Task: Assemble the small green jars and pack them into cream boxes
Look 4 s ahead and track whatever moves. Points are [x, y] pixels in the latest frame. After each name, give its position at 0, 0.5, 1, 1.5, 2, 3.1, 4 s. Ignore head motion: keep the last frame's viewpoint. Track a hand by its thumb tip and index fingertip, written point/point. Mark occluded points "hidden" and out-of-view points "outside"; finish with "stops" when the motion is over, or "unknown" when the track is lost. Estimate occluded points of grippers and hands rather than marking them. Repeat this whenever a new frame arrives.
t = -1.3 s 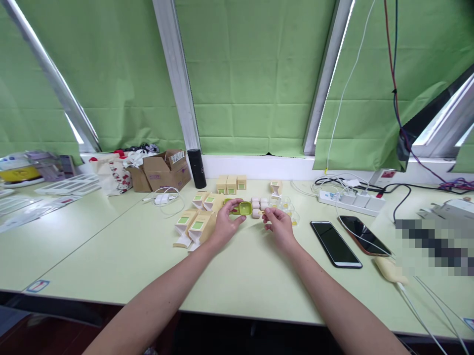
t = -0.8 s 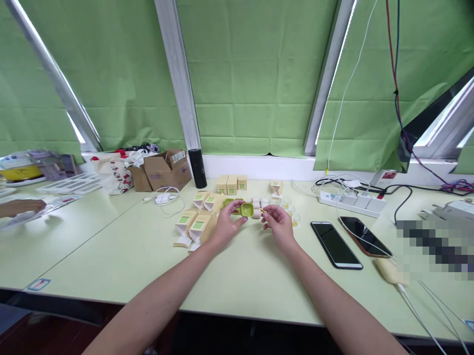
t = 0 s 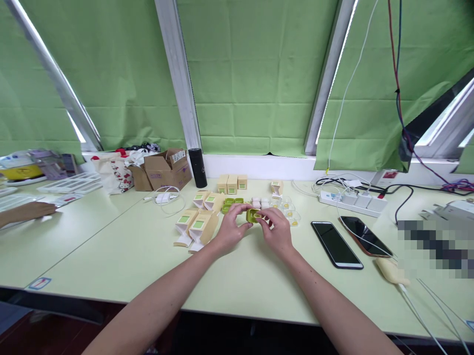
left hand: [251, 224]/[253, 209] [253, 226]/[256, 212] [255, 227]/[257, 212] [256, 228]/[259, 214] [252, 224]/[255, 210] [252, 217]/[251, 218] [252, 216]/[248, 219]

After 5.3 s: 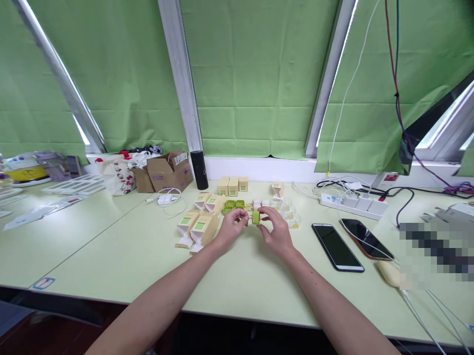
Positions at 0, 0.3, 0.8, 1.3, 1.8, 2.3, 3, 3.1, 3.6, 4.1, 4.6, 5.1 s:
left hand: [251, 217]/[247, 221] [249, 216]/[247, 219] [250, 223]/[252, 207] [253, 223]/[254, 210] [252, 223]/[254, 210] [252, 223]/[254, 209] [253, 222]/[254, 210] [253, 222]/[254, 210] [253, 222]/[254, 209] [253, 221]/[253, 209] [248, 223]/[252, 207] [249, 223]/[258, 213]

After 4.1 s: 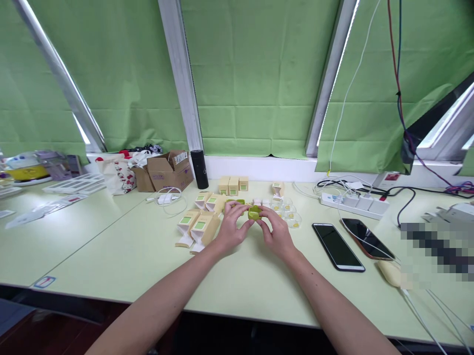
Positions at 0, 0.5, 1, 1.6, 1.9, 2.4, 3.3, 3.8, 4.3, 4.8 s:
green square jar lid: [254, 213] [256, 213] [255, 220] [249, 211] [246, 209] [246, 211] [244, 211] [245, 211] [247, 210] [250, 212]
left hand: [254, 220]/[253, 208] [249, 222]/[253, 206] [249, 222]/[258, 213] [249, 219]/[247, 205] [248, 218]/[244, 204] [249, 220]/[242, 207] [247, 220]/[242, 206] [248, 220]/[243, 206] [247, 217]/[245, 203] [249, 221]/[250, 206]
right hand: [261, 220]/[256, 215] [263, 215]/[261, 216] [261, 216]/[259, 219] [267, 218]/[263, 214] [267, 220]/[263, 212] [261, 217]/[257, 215] [269, 210]/[267, 209] [263, 215]/[267, 208] [263, 214]/[264, 208] [260, 212]/[259, 211]

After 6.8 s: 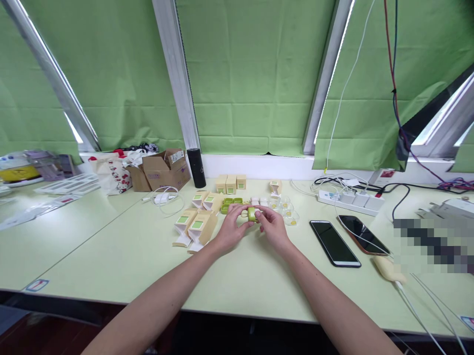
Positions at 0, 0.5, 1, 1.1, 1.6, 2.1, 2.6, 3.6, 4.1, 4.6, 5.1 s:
right hand: [256, 211]/[253, 207] [254, 211]/[256, 210] [254, 220]/[252, 205] stops

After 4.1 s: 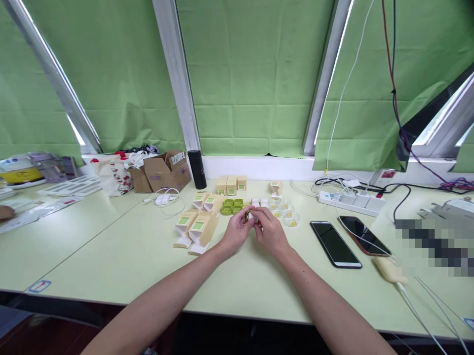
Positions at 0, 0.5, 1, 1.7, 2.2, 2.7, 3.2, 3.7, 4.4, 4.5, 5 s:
green square jar lid: [248, 213] [252, 211] [251, 211] [253, 213] [253, 217] [253, 215] [245, 206] [243, 205] [238, 202] stops
small cream ring-topped pin: hidden hidden hidden hidden [248, 221] [249, 217] [238, 206] [236, 206] hidden hidden hidden
white inner jar cup: [251, 216] [253, 215] [254, 213] [257, 209] [257, 212] [253, 209] [250, 206] [248, 206] [244, 205] stops
clear outer jar with yellow label: [291, 221] [291, 221] [291, 221] [291, 221] [291, 221] [291, 221] hidden hidden [254, 226] [254, 226] [258, 218]
left hand: [257, 219]/[256, 208] [257, 219]/[256, 207] [253, 217]/[252, 203] [246, 218]/[252, 205] [246, 221]/[254, 211] [250, 221]/[253, 208] [246, 210]/[244, 202] [245, 208]/[243, 203] [240, 203]/[241, 209] stops
right hand: [258, 222]/[248, 214] [258, 224]/[251, 208] [257, 220]/[255, 208] [260, 211]/[258, 207] [258, 210]/[255, 211] [262, 208]/[257, 217] [279, 214]/[283, 214] [285, 222]/[282, 224] [255, 228]/[259, 213] [254, 234]/[258, 217] [262, 209]/[258, 213]

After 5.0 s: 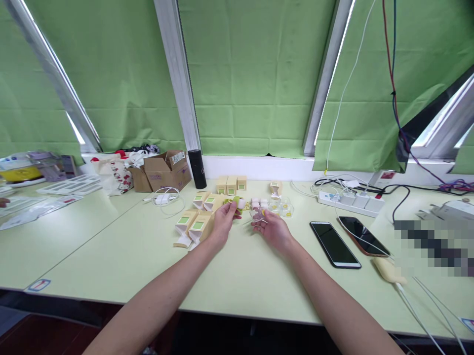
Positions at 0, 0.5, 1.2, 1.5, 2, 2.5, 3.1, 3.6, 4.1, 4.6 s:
green square jar lid: [237, 202] [238, 202] [242, 205] [243, 206] [244, 208] [246, 208] [249, 211] stops
small cream ring-topped pin: hidden hidden [237, 204] [239, 204] [240, 206] [242, 206] [245, 207] [247, 209] [251, 206] [252, 205]
white inner jar cup: [241, 204] [242, 205] [246, 208] [247, 210] [248, 212] [249, 215] hidden hidden hidden hidden
left hand: [237, 201]/[240, 208] [237, 202]/[240, 209] [242, 206]/[242, 210] [244, 207]/[243, 211] [245, 209]/[244, 212] [247, 211]/[247, 211] [250, 214]/[250, 212] [251, 215]/[249, 212] [250, 215]/[249, 207] [253, 220]/[250, 208]
right hand: [262, 209]/[258, 213] [261, 214]/[260, 208] [254, 220]/[256, 211] [255, 218]/[257, 210] [258, 215]/[258, 210] [256, 217]/[256, 213] [254, 220]/[256, 213] [249, 225]/[254, 209] [252, 220]/[259, 208] [253, 218]/[256, 209]

